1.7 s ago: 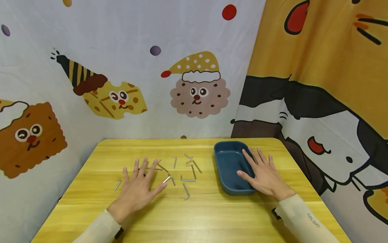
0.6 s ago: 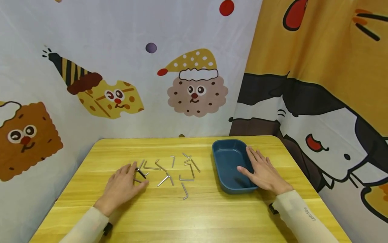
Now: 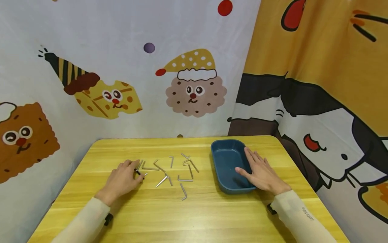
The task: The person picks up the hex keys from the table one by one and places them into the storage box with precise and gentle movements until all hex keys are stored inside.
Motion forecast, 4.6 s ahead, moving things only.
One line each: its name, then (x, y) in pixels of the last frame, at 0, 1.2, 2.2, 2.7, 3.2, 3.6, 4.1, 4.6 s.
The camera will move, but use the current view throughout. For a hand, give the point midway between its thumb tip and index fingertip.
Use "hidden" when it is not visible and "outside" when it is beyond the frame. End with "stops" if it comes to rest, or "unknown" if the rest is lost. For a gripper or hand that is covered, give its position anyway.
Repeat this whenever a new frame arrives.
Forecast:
small silver hex key: (140, 164) hidden (137, 166) (145, 166) (156, 165) (164, 165) (174, 165) hidden
left hand: (142, 169) (140, 169) (140, 166) (147, 166) (158, 167) (165, 166) (175, 166) (185, 165)

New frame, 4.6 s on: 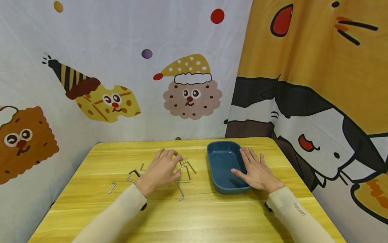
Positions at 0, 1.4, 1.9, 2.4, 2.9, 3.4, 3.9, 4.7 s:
small silver hex key: hidden (211, 161) (223, 159) (230, 158) (230, 162) (230, 165) stops
left hand: (182, 166) (213, 162) (225, 159) (232, 157) (235, 156) (228, 156) (214, 155) (186, 159)

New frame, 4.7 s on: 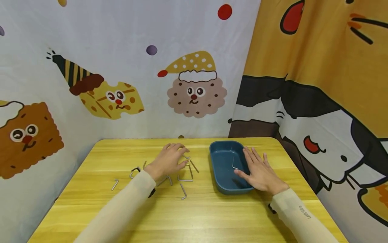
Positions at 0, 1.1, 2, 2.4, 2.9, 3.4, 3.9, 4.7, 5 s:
left hand: (189, 157) (175, 165) (175, 165) (175, 165) (175, 165) (175, 165) (176, 163) (191, 161) (198, 160)

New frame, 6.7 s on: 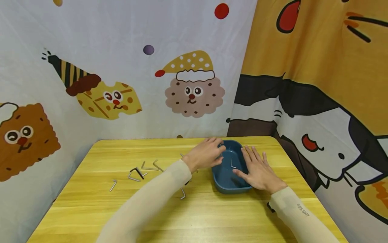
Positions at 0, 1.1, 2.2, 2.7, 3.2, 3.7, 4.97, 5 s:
left hand: (225, 155) (235, 155) (219, 152) (203, 152) (198, 159) (196, 169) stops

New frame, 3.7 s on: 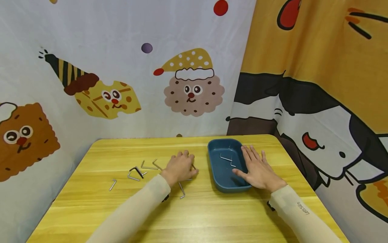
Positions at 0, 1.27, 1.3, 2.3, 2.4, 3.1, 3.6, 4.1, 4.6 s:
long silver hex key: (194, 167) (192, 167) (193, 167) (188, 166) (188, 166) (187, 165) (188, 163) (190, 159) (193, 159)
left hand: (196, 168) (195, 168) (195, 168) (190, 169) (190, 170) (189, 167) (190, 163) (192, 160) (195, 159)

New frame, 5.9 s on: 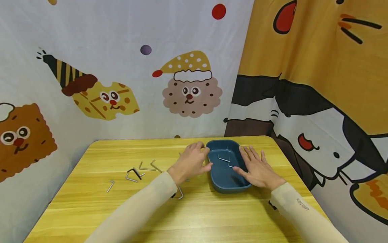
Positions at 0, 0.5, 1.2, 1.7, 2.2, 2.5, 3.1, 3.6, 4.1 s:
long silver hex key: (209, 159) (217, 156) hidden hidden hidden hidden (230, 154) stops
left hand: (211, 158) (220, 156) (233, 154) (238, 156) (239, 155) (234, 155) (225, 153) (199, 153) (189, 166)

